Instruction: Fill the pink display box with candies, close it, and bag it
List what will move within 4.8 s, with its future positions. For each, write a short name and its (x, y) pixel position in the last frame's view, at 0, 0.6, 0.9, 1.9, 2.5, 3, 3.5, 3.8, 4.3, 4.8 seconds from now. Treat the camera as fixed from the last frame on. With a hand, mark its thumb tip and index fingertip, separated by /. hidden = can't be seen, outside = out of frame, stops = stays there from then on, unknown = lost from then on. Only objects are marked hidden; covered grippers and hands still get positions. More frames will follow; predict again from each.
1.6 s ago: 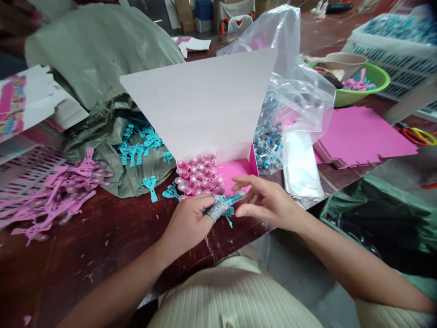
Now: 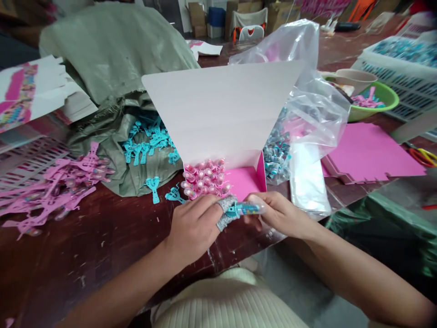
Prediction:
blue plastic toy handles: (232, 210) (252, 156) (236, 163) (232, 164) stops
blue plastic toy handles: (153, 187) (153, 187) (153, 187) hidden (226, 194) (228, 197) (213, 183) (214, 183) (231, 193) (237, 187)
clear candy tube: (250, 209) (273, 146) (238, 158) hidden hidden hidden hidden hidden hidden hidden
clear candy tube: (253, 210) (274, 150) hidden hidden hidden hidden hidden hidden hidden hidden
clear candy tube: hidden hidden hidden hidden (245, 183) (242, 192) (222, 167) (222, 169) (248, 179) (248, 176)
left hand: (223, 209)/(227, 205) (221, 177)/(229, 158) (205, 177)/(222, 167) unknown
right hand: (248, 200)/(247, 217) (254, 165)/(251, 158) (242, 163)/(241, 162) (275, 161)/(273, 159) (256, 188)/(254, 180) (247, 196)/(244, 188) (275, 158)/(273, 156) (269, 161)/(264, 154) (252, 200)/(246, 190) (265, 206)/(255, 189)

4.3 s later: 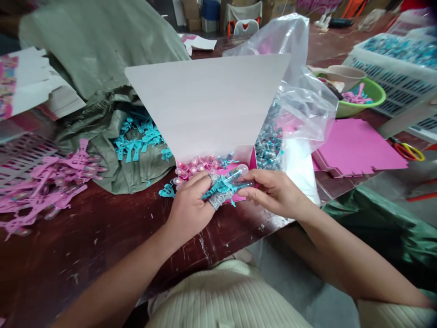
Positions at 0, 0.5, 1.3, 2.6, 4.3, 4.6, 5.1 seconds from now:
blue plastic toy handles: (222, 188) (233, 181) (236, 166) (233, 170) hidden (213, 173) (216, 191)
clear candy tube: (238, 173) (238, 170) (240, 152) (245, 156) hidden (211, 159) (224, 171)
left hand: (226, 189)/(217, 198) (241, 195)/(235, 191) (248, 181)/(237, 180) (253, 187)/(245, 170) unknown
right hand: (241, 193)/(236, 184) (253, 199)/(243, 182) (286, 181)/(297, 170) (250, 189)/(247, 175) unknown

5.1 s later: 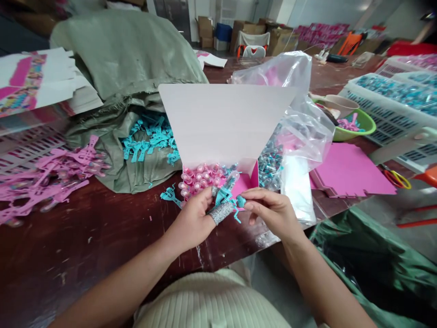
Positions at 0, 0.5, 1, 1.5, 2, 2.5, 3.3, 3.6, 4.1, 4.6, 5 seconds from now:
blue plastic toy handles: (226, 198) (225, 203) (220, 209) (217, 203) (223, 200) (220, 206) (222, 212) (243, 215) (244, 172) (249, 172) (246, 170)
clear candy tube: (232, 180) (239, 189) (237, 201) (222, 187) (226, 185) (226, 193) (235, 204) (250, 201) hidden hidden hidden
clear candy tube: hidden hidden hidden hidden hidden (265, 194) (239, 215) (266, 215) hidden hidden hidden
left hand: (240, 209)/(235, 202) (233, 212)/(225, 214) (220, 209)/(214, 213) (229, 215)/(222, 206) (234, 211)/(225, 211) (232, 218)/(228, 213) (232, 220)/(223, 225) (258, 229)/(248, 228) (216, 177)/(230, 169) (215, 178)/(226, 170) (214, 180)/(226, 171)
right hand: (245, 206)/(243, 196) (240, 213)/(239, 204) (245, 211)/(240, 197) (268, 181)/(264, 179) (261, 182)/(261, 179) (271, 193)/(264, 184) (247, 223)/(245, 218) (266, 237)/(249, 194) (255, 172)/(255, 170) stops

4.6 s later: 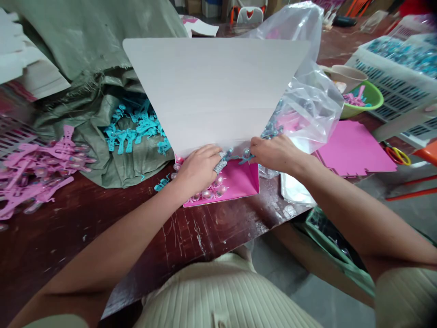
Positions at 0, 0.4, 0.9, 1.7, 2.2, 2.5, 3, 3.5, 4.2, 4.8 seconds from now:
blue plastic toy handles: (247, 159) (243, 156) stops
blue plastic toy handles: (162, 185) (162, 185) (162, 185) (162, 185) (153, 190) (114, 205) (218, 225) (228, 215) (219, 208) (220, 203)
clear candy tube: hidden hidden hidden hidden hidden hidden (231, 223) (241, 215) (229, 192) (229, 186)
left hand: (210, 168)/(222, 158) (210, 169)/(222, 159) (210, 168)/(222, 160) (154, 165)/(153, 156) (158, 191)/(146, 181) (129, 206)/(115, 186) (210, 237)/(223, 239) (210, 226)/(228, 223) (229, 216)/(226, 207) (236, 213)/(228, 208)
right hand: (249, 156)/(254, 156) (252, 157)/(254, 155) (246, 157)/(247, 149) (269, 152)/(266, 148) (260, 169)/(258, 167) (266, 169)/(264, 159) (243, 228)/(230, 218) (252, 220)/(241, 211) (265, 159)/(264, 159) (248, 206)/(240, 194)

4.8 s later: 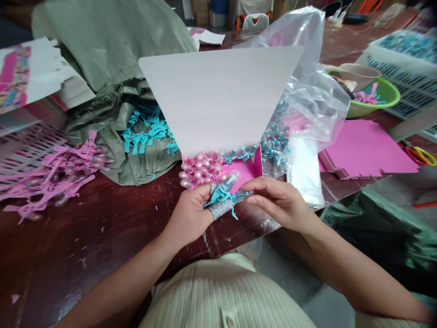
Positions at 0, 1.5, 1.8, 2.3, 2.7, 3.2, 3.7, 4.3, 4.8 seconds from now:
blue plastic toy handles: (223, 196) (230, 158) (234, 158) (234, 158) hidden hidden hidden hidden hidden
blue plastic toy handles: hidden hidden hidden (157, 171) (149, 206) (212, 226) (234, 223) (234, 219) (236, 206)
clear candy tube: hidden hidden hidden hidden hidden (222, 221) (243, 222) (244, 210) (243, 193)
left hand: (237, 205)/(230, 202) (160, 173)/(183, 158) (166, 153)/(162, 143) (162, 169)/(158, 168) (149, 213)/(149, 204) (213, 233)/(219, 226) (218, 227)/(234, 220) (233, 223)/(239, 227) (247, 215)/(244, 209)
right hand: (249, 200)/(242, 188) (233, 162)/(236, 167) (254, 150)/(254, 142) (266, 148)/(265, 142) (281, 158)/(282, 150) (226, 227)/(218, 216) (248, 228)/(240, 218) (268, 159)/(266, 158) (273, 177)/(270, 164)

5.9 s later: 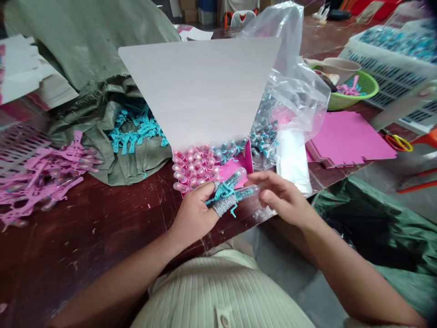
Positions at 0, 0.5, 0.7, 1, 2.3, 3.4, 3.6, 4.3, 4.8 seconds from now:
blue plastic toy handles: (225, 193) (235, 198) (258, 164) (240, 150) (231, 149) (236, 151) stops
blue plastic toy handles: hidden hidden hidden hidden hidden (210, 227) (213, 228) (225, 211) (217, 202)
clear candy tube: (236, 178) (243, 183) (280, 159) hidden hidden hidden hidden hidden hidden
clear candy tube: (247, 192) (258, 199) (281, 160) hidden hidden hidden hidden hidden hidden
clear candy tube: hidden hidden hidden hidden hidden (222, 216) (225, 220) (235, 204) (226, 191)
left hand: (235, 199)/(224, 205) (241, 209)/(235, 218) (226, 178)/(227, 172) (210, 166)/(219, 159) (173, 140)/(172, 140) (208, 236)/(207, 225) (214, 237)/(219, 235) (227, 217)/(232, 217) (229, 212)/(224, 206)
right hand: (255, 198)/(247, 184) (256, 220)/(246, 174) (263, 175)/(256, 162) (244, 154)/(248, 150) (243, 151)/(237, 150) (221, 224)/(216, 215) (227, 229)/(221, 220) (265, 149)/(266, 148) (254, 192)/(241, 181)

